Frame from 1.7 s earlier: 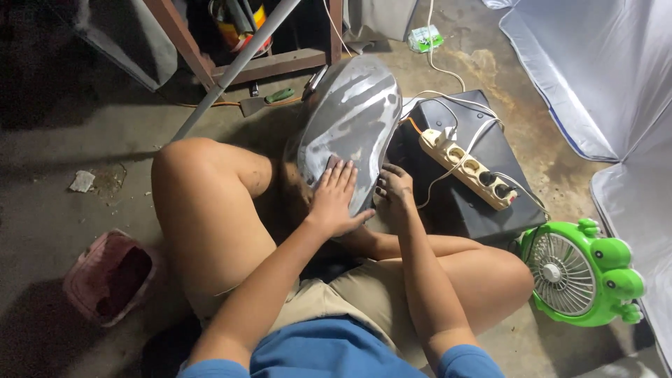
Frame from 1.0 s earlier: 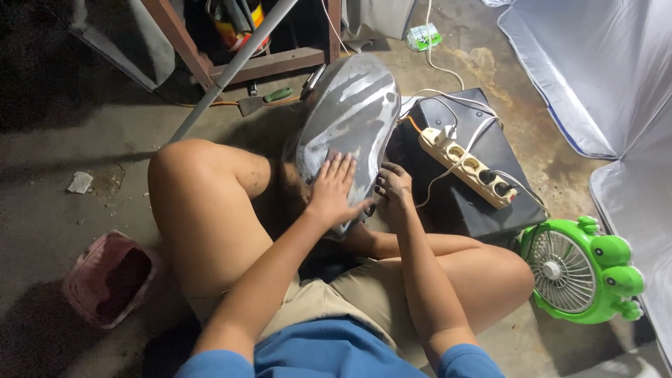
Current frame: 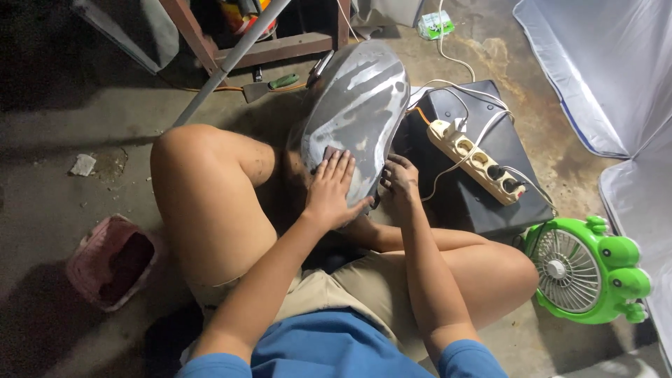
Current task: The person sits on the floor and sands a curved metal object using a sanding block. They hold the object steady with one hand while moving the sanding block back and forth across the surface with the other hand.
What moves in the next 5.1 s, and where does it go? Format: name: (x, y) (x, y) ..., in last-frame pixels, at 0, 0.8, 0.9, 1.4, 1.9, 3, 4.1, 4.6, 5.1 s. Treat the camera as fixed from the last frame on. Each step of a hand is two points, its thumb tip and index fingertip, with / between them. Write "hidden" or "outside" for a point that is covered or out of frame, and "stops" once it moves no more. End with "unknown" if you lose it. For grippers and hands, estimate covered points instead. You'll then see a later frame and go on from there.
small dark reddish-brown sanding block: (332, 155) (334, 154) (335, 144) (352, 139) (353, 143) (350, 154) (359, 153) (372, 138) (370, 163)
left hand: (374, 201)/(352, 160) (377, 203)/(354, 159) (376, 184)/(355, 147) (387, 186)/(370, 147) (389, 186)/(371, 149) (389, 206)/(370, 161) (351, 144)/(348, 134) (331, 130)/(326, 126) (339, 143)/(326, 125)
right hand: (387, 162)/(390, 157) (387, 160)/(390, 155) (388, 162)/(390, 157) (387, 163)/(390, 157) (388, 163)/(391, 157) (390, 161)/(393, 157) (340, 181)/(350, 153) (343, 165)/(361, 140) (340, 194)/(359, 165)

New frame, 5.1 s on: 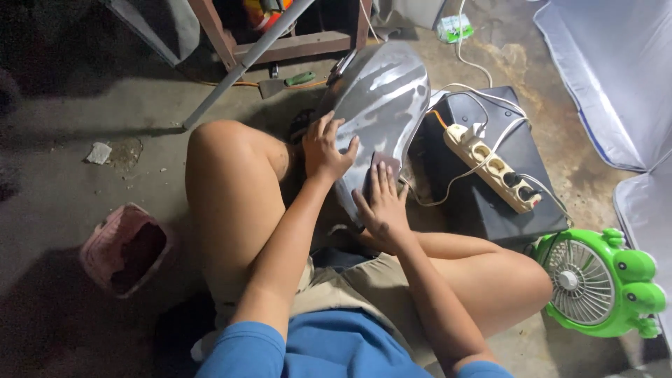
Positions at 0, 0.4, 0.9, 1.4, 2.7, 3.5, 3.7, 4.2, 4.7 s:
small dark reddish-brown sanding block: (384, 164) (386, 165) (392, 157) (398, 158) (384, 163) (391, 148) (383, 167) (392, 148) (383, 164)
left hand: (356, 141)/(343, 123) (358, 141)/(336, 115) (358, 147)/(336, 119) (366, 151)/(344, 118) (354, 144)/(335, 115) stops
right hand: (353, 193)/(373, 165) (360, 184)/(376, 166) (368, 172)/(389, 152) (373, 166)/(397, 147) (352, 181)/(379, 156) (362, 160)/(388, 137) (347, 187)/(376, 158) (361, 161)/(388, 138) (346, 185)/(377, 156)

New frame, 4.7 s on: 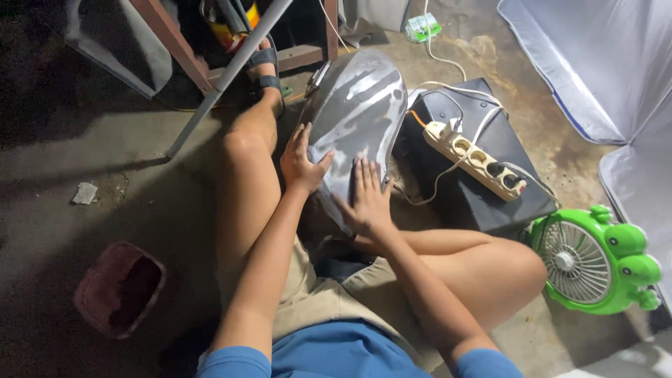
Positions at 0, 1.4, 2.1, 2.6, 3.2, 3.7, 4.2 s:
small dark reddish-brown sanding block: (363, 169) (371, 171) (377, 169) (373, 173) (368, 174) (374, 166) (378, 160)
right hand: (329, 194)/(357, 161) (342, 189)/(367, 162) (346, 186)/(373, 158) (340, 189)/(369, 163) (336, 195)/(364, 166) (346, 180)/(370, 154) (348, 171)/(375, 149)

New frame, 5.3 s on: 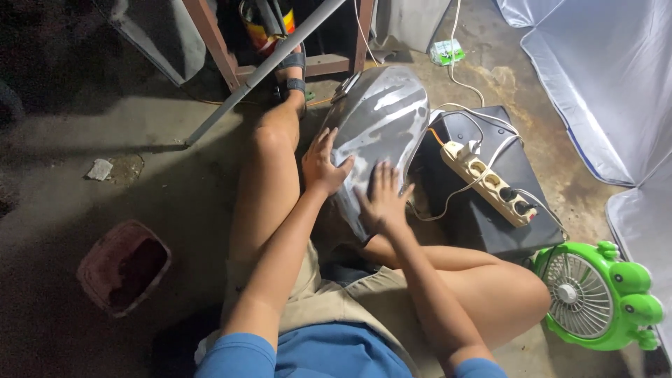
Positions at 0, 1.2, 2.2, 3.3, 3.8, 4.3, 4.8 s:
right hand: (354, 187)/(379, 163) (360, 187)/(382, 164) (356, 194)/(378, 168) (358, 187)/(382, 162) (357, 186)/(384, 164) (350, 201)/(372, 174) (363, 178)/(387, 157)

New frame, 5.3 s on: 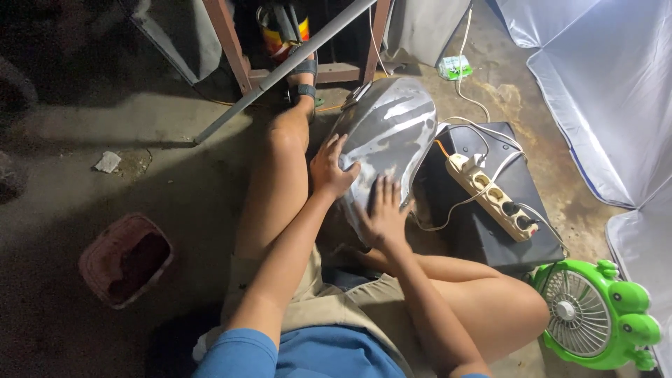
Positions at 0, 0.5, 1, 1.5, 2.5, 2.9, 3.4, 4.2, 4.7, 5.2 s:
small dark reddish-brown sanding block: (383, 188) (385, 186) (395, 177) (381, 190) (392, 178) (390, 181) (385, 188) (395, 181) (401, 176) (391, 190)
right hand: (353, 202)/(379, 177) (358, 199)/(383, 174) (367, 183)/(393, 164) (352, 208)/(378, 182) (365, 187)/(391, 167) (362, 193)/(387, 170) (357, 202)/(381, 178) (371, 190)/(392, 170) (376, 179)/(401, 163) (359, 204)/(388, 181)

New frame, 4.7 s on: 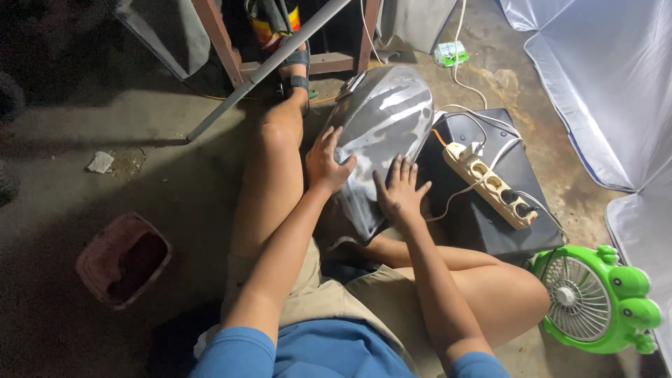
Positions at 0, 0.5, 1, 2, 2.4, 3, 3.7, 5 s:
small dark reddish-brown sanding block: (399, 169) (390, 185) (393, 174) (386, 179) (386, 182) (396, 166) (400, 166) (387, 187)
right hand: (374, 173)/(399, 156) (357, 199)/(387, 175) (366, 186)/(391, 163) (358, 197)/(382, 170) (358, 199)/(383, 172) (369, 173)/(396, 153) (377, 170)/(401, 155) (354, 200)/(385, 176)

